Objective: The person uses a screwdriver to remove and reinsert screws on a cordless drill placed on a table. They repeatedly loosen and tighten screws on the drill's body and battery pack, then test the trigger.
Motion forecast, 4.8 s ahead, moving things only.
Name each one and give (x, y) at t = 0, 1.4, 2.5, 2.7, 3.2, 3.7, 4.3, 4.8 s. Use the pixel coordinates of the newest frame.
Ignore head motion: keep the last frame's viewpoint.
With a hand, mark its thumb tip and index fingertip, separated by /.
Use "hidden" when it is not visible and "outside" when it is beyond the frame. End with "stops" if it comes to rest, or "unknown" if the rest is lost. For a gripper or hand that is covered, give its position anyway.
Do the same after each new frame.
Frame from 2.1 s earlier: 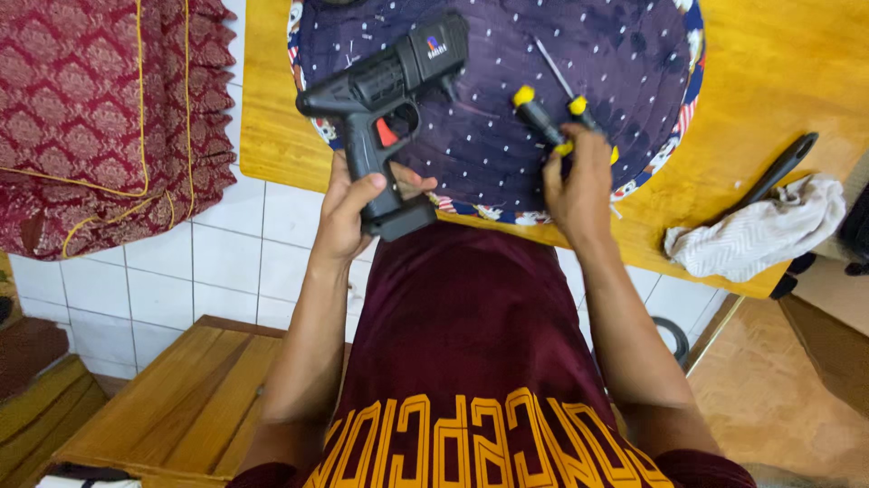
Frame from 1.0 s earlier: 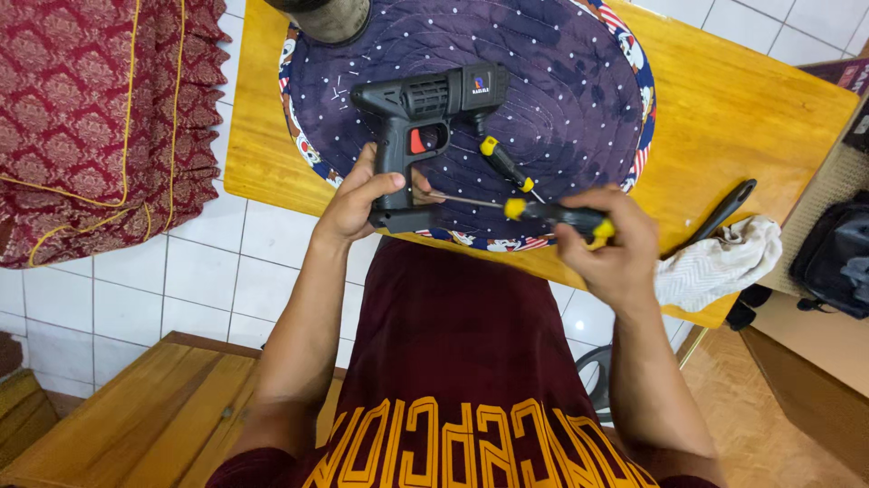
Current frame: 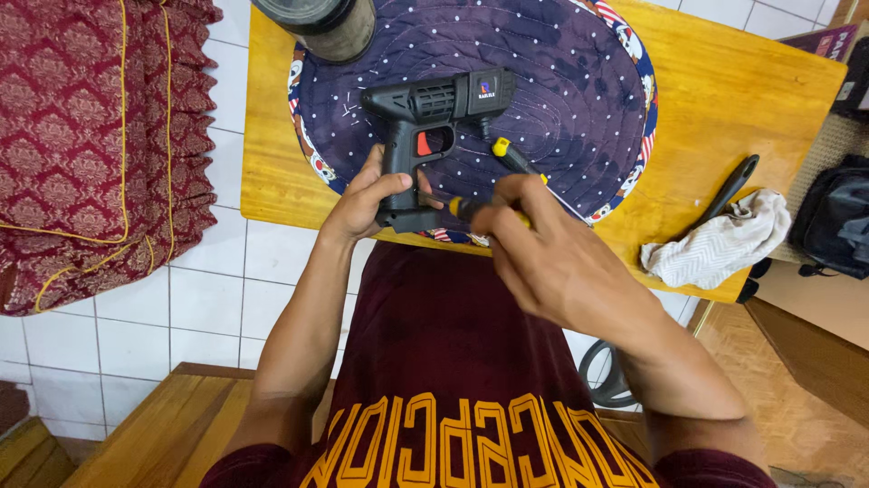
black cordless drill with red trigger: (421, 111) (417, 102) (419, 97) (416, 96) (412, 88) (411, 84) (466, 76) (468, 81)
large black and yellow Stanley screwdriver: (470, 210) (420, 196) hidden hidden (423, 182) (422, 180) (591, 167) (585, 148)
left hand: (407, 179)/(407, 154) (404, 153)/(409, 128) (409, 150)/(416, 134) (408, 152)/(415, 136) (399, 142)/(406, 130) (397, 139)/(405, 117) (442, 122)/(452, 127) (365, 102)/(359, 84)
right hand: (498, 249)/(483, 222) (427, 207)/(454, 193) (443, 221)/(424, 192) (418, 198)/(455, 184) (437, 204)/(446, 181) (420, 200)/(448, 184) (596, 190)/(624, 160) (590, 174)/(617, 144)

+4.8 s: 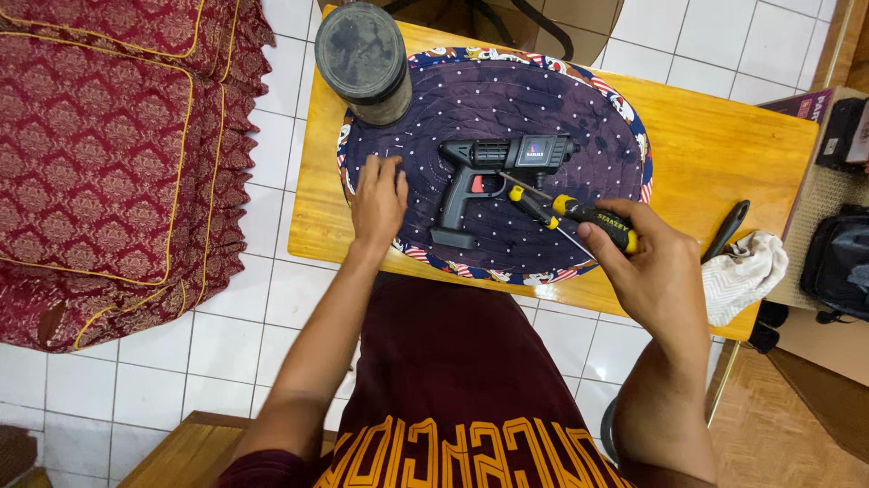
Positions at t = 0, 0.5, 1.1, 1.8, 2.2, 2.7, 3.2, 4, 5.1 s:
black cordless drill with red trigger: (482, 160) (482, 160) (482, 160) (482, 160) (482, 160) (482, 160) (497, 153) (467, 148) (472, 166)
large black and yellow Stanley screwdriver: (577, 210) (580, 213) (570, 229) (568, 226) (572, 228) (581, 213) (556, 180) hidden hidden
small silver screw: hidden hidden (470, 187) (472, 187) (476, 193) (496, 191) hidden hidden hidden
left hand: (401, 176)/(396, 162) (413, 168)/(410, 167) (458, 181)/(474, 178) (459, 173)/(475, 186) (467, 178)/(476, 194) (493, 185)/(491, 195) (498, 176)/(503, 169) (494, 178)/(494, 168) (457, 185)/(428, 163)
right hand: (582, 229)/(602, 207) (587, 230)/(604, 208) (576, 247)/(589, 224) (575, 242)/(589, 219) (579, 245)/(592, 219) (586, 236)/(598, 207) (558, 195)/(571, 173) (510, 164)/(512, 144) (504, 179)/(501, 137)

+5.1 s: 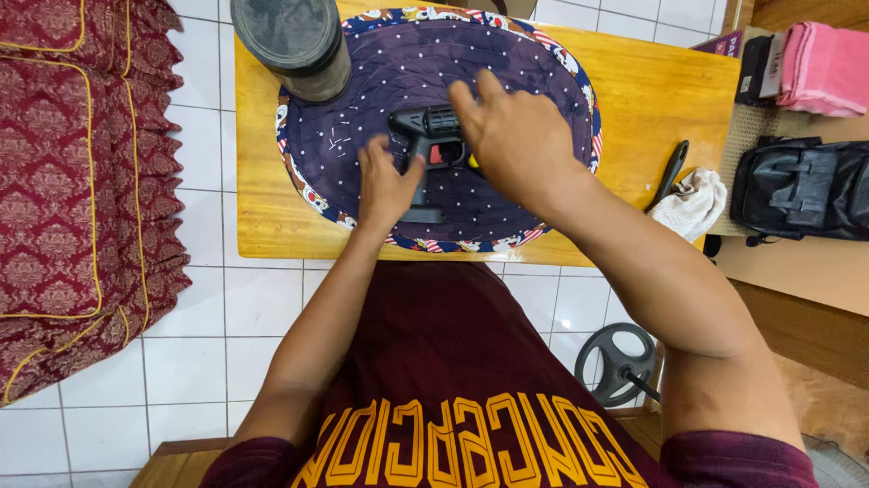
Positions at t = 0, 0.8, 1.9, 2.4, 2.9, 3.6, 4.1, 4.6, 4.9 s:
black cordless drill with red trigger: (437, 129) (433, 123) (432, 119) (433, 121) (436, 118) (434, 116) stops
left hand: (421, 156)/(386, 137) (436, 172)/(418, 159) stops
right hand: (472, 139)/(464, 94) (487, 141)/(481, 107) (470, 119)/(499, 115) (477, 133)/(496, 125) (483, 141)/(495, 126) (480, 137)/(496, 127) (492, 145)/(480, 122) (480, 130)/(498, 111) (496, 137)/(493, 123)

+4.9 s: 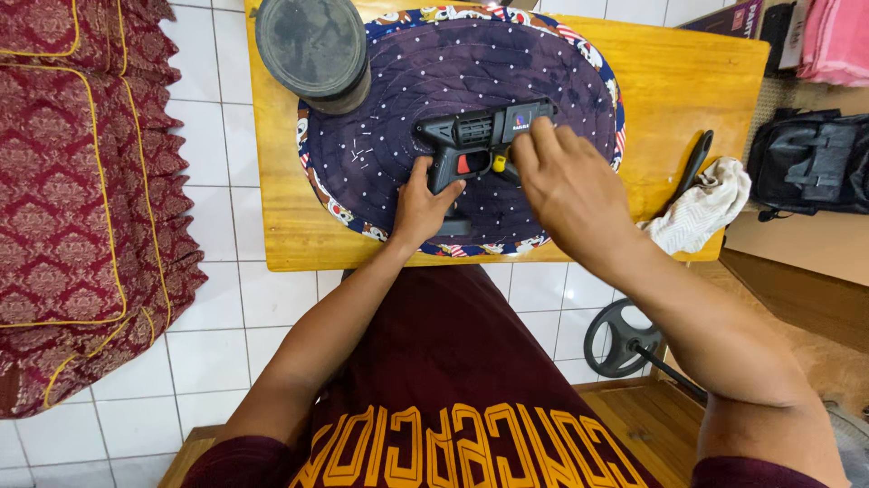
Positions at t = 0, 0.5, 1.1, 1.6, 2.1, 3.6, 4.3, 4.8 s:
large black and yellow Stanley screwdriver: hidden hidden hidden (516, 151) hidden hidden (537, 149) (605, 201)
left hand: (462, 182)/(443, 168) (463, 183)/(443, 168) (464, 185)/(444, 168) (464, 184)/(445, 168) (465, 183)/(445, 167) (462, 180)/(442, 169) (412, 170)/(408, 158) (383, 163)/(379, 161)
right hand: (534, 170)/(532, 156) (525, 171)/(525, 143) (508, 148)/(546, 154) (511, 164)/(540, 151) (529, 174)/(526, 148) (518, 164)/(533, 154) (534, 145)/(571, 140) (635, 199)/(641, 200)

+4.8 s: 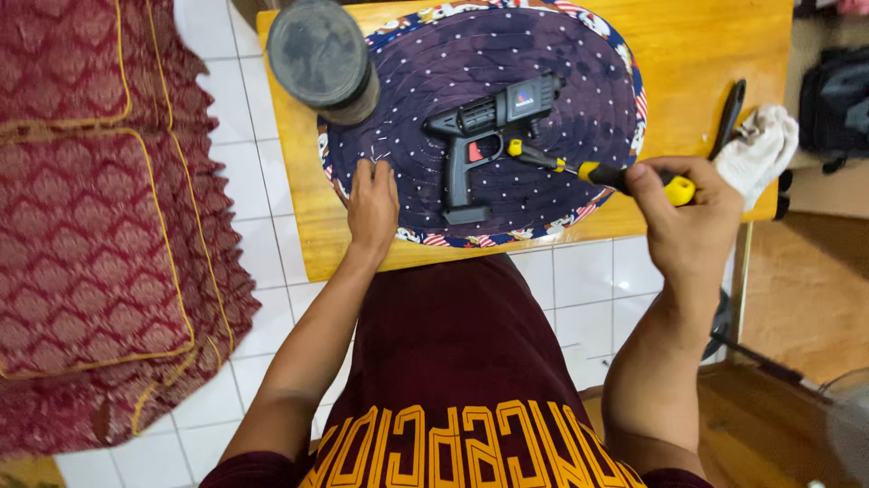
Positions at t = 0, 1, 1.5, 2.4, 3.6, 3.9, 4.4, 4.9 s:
large black and yellow Stanley screwdriver: (607, 176) (576, 216) (584, 211) (623, 230) (566, 231) (559, 228) (541, 227) (539, 241)
small silver screw: hidden (472, 212) (493, 203) (541, 213) (512, 219) (514, 220) hidden hidden
left hand: (391, 173)/(387, 171) (461, 211)/(468, 210) (484, 199)/(491, 188) (482, 166)/(440, 146) (484, 167)/(446, 148) stops
right hand: (637, 168)/(646, 169) (601, 207)/(604, 200) (617, 206)/(621, 197) (647, 233)/(657, 222) (570, 237)/(584, 222) (559, 234)/(576, 218) (534, 236)/(552, 218) (533, 260)/(538, 226)

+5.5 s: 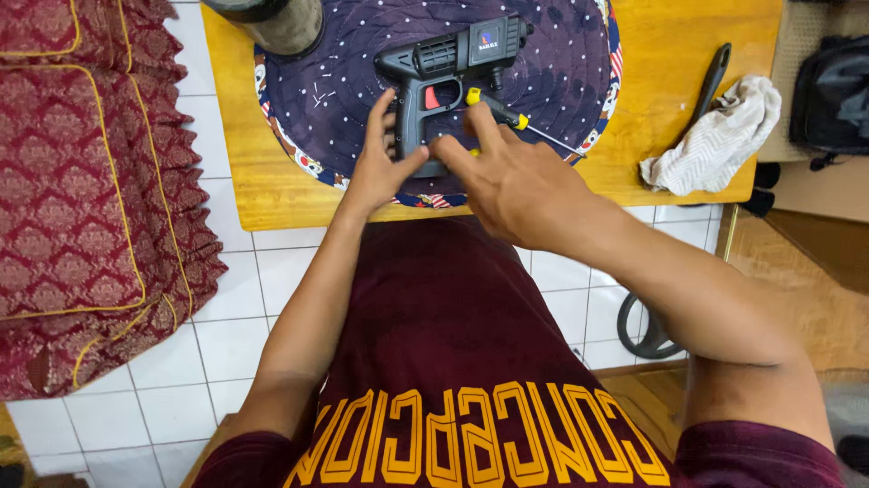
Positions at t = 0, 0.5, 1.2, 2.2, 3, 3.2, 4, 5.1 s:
black cordless drill with red trigger: (432, 65) (438, 62) (433, 53) (425, 42) stops
large black and yellow Stanley screwdriver: (472, 155) (461, 140) (450, 126) (465, 135) (445, 134) hidden hidden hidden
left hand: (426, 153)/(390, 92) (443, 167)/(440, 155) (440, 147)/(446, 141) (437, 146)/(439, 132) (437, 147)/(441, 139) (429, 146)/(436, 146) (437, 146)/(437, 156) (441, 146)/(440, 155)
right hand: (463, 188)/(452, 152) (412, 157)/(445, 113) (450, 155)/(453, 145) (442, 159)/(463, 113) (406, 112)/(469, 121) (426, 155)/(436, 109) (405, 136)/(473, 143) (427, 139)/(466, 126)

